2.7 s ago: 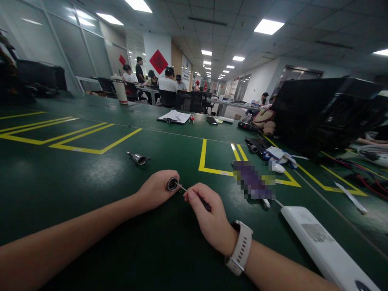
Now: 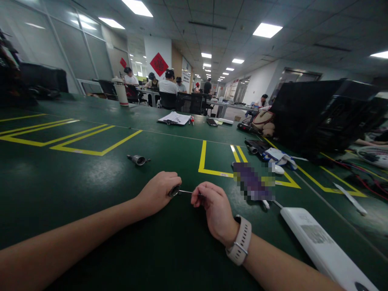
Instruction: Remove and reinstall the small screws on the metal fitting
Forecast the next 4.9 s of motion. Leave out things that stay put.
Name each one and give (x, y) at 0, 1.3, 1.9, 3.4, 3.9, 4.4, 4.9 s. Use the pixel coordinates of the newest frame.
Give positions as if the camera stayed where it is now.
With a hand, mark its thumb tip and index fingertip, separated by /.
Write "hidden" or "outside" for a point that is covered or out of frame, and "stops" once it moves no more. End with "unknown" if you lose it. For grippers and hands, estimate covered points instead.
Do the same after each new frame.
right hand: (198, 188)/(194, 197) (191, 192)/(186, 203) (191, 191)/(185, 204) (196, 187)/(191, 196) (202, 186)/(200, 194) (204, 186)/(202, 196) (201, 184)/(197, 192)

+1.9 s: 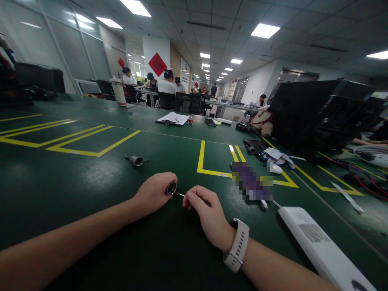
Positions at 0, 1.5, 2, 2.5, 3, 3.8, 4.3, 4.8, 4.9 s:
cylindrical metal fitting: (170, 188) (169, 188) (170, 188) (171, 188) (173, 193) (170, 185) (165, 183) (156, 181) (154, 178)
purple-handled screwdriver: (191, 198) (189, 194) (195, 192) (197, 191) (195, 188) (197, 189) (192, 189) (164, 214) (169, 224)
left hand: (172, 188)/(172, 191) (171, 189)/(172, 192) (173, 189)/(173, 190) (169, 187)/(171, 190) (172, 186)/(173, 192) (170, 184)/(171, 189) (179, 183)/(167, 188) (168, 174)/(163, 183) (167, 172)/(162, 180)
right hand: (188, 192)/(183, 205) (194, 188)/(189, 197) (201, 187)/(198, 195) (202, 187)/(200, 196) (199, 185)/(195, 193) (197, 185)/(192, 192) (187, 193)/(183, 184) (163, 215)/(148, 211) (168, 226)/(148, 226)

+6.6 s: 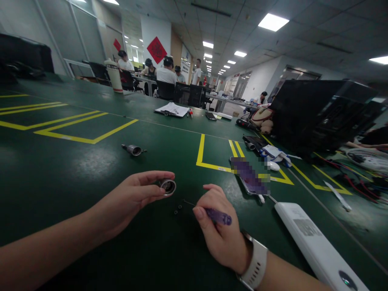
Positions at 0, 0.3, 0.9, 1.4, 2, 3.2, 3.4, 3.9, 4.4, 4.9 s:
cylindrical metal fitting: (167, 188) (169, 190) (163, 196) (163, 194) (165, 189) (167, 198) (167, 198) (164, 189) (166, 187) (169, 186)
purple-handled screwdriver: (210, 213) (195, 231) (191, 237) (210, 207) (205, 200) (191, 233) (190, 234) (206, 214) (203, 199) (190, 219)
small metal screw: (184, 201) (170, 196) hidden hidden hidden hidden hidden hidden hidden hidden
small metal screw: (180, 207) (180, 207) (180, 207) (180, 207) (179, 208) (172, 198) hidden hidden hidden hidden
left hand: (170, 190)/(175, 177) (170, 196)/(177, 180) (172, 195)/(175, 186) (172, 192)/(174, 185) (173, 190)/(174, 179) (175, 195)/(179, 186) (174, 196)/(179, 186) (171, 192)/(173, 178) stops
right hand: (197, 211)/(195, 218) (183, 235)/(179, 229) (177, 237)/(173, 234) (203, 203)/(196, 211) (197, 195)/(195, 209) (180, 231)/(175, 230) (178, 233)/(175, 231) (196, 211)/(190, 218) (198, 191)/(196, 203) (182, 222)/(181, 226)

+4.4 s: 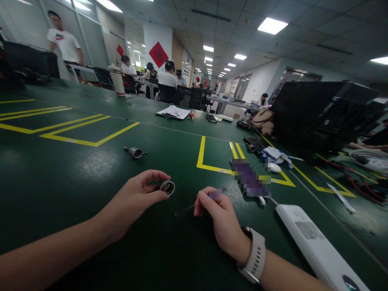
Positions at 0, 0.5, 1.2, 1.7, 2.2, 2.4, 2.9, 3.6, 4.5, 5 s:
cylindrical metal fitting: (167, 188) (169, 188) (171, 193) (169, 198) (168, 199) (168, 195) (169, 185) (171, 160) (174, 167) (175, 169)
purple-handled screwdriver: (203, 200) (190, 221) (195, 225) (191, 230) (190, 231) (196, 228) (208, 189) (207, 169) (200, 180) (194, 176)
small metal screw: (176, 214) (173, 207) (174, 191) hidden hidden hidden hidden hidden hidden hidden
left hand: (172, 191)/(170, 179) (174, 190)/(172, 181) (174, 192)/(178, 182) (173, 195)/(178, 188) (172, 195)/(179, 187) (172, 194)/(177, 185) (173, 190)/(178, 177) (183, 165)/(177, 161) (186, 170)/(177, 172) (187, 172)/(179, 173)
right hand: (198, 192)/(196, 205) (182, 223)/(180, 227) (185, 227)/(179, 224) (181, 230)/(174, 228) (181, 231)/(173, 229) (184, 231)/(177, 227) (202, 185)/(197, 192) (203, 168)/(202, 169) (194, 178)/(188, 179) (199, 175)/(193, 176)

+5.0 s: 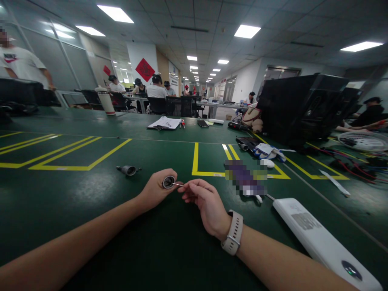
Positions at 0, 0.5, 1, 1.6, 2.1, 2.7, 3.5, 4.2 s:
cylindrical metal fitting: (169, 182) (169, 184) (171, 187) stops
purple-handled screwdriver: (186, 187) (186, 188) (188, 191) (199, 189) (198, 191) (199, 192) (195, 193) (189, 190)
right hand: (190, 185)/(185, 187) (192, 184)/(188, 187) (196, 186)/(191, 189) (200, 183)/(195, 188) (201, 182)/(196, 192) (198, 183)/(193, 194) (190, 188)/(184, 197) (193, 185)/(187, 193)

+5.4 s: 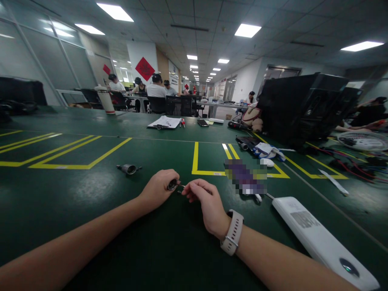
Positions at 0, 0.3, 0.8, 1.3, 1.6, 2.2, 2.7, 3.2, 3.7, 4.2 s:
purple-handled screwdriver: (189, 188) (189, 188) (189, 188) (193, 188) (196, 190) (197, 189) (193, 190) (192, 192) (187, 193) (193, 191)
right hand: (191, 184)/(185, 190) (194, 184)/(188, 189) (193, 183)/(187, 190) (197, 181)/(192, 188) (198, 184)/(193, 190) (196, 184)/(192, 192) (187, 188)/(180, 194) (186, 188)/(178, 195) (188, 188)/(183, 196) (189, 187)/(183, 195)

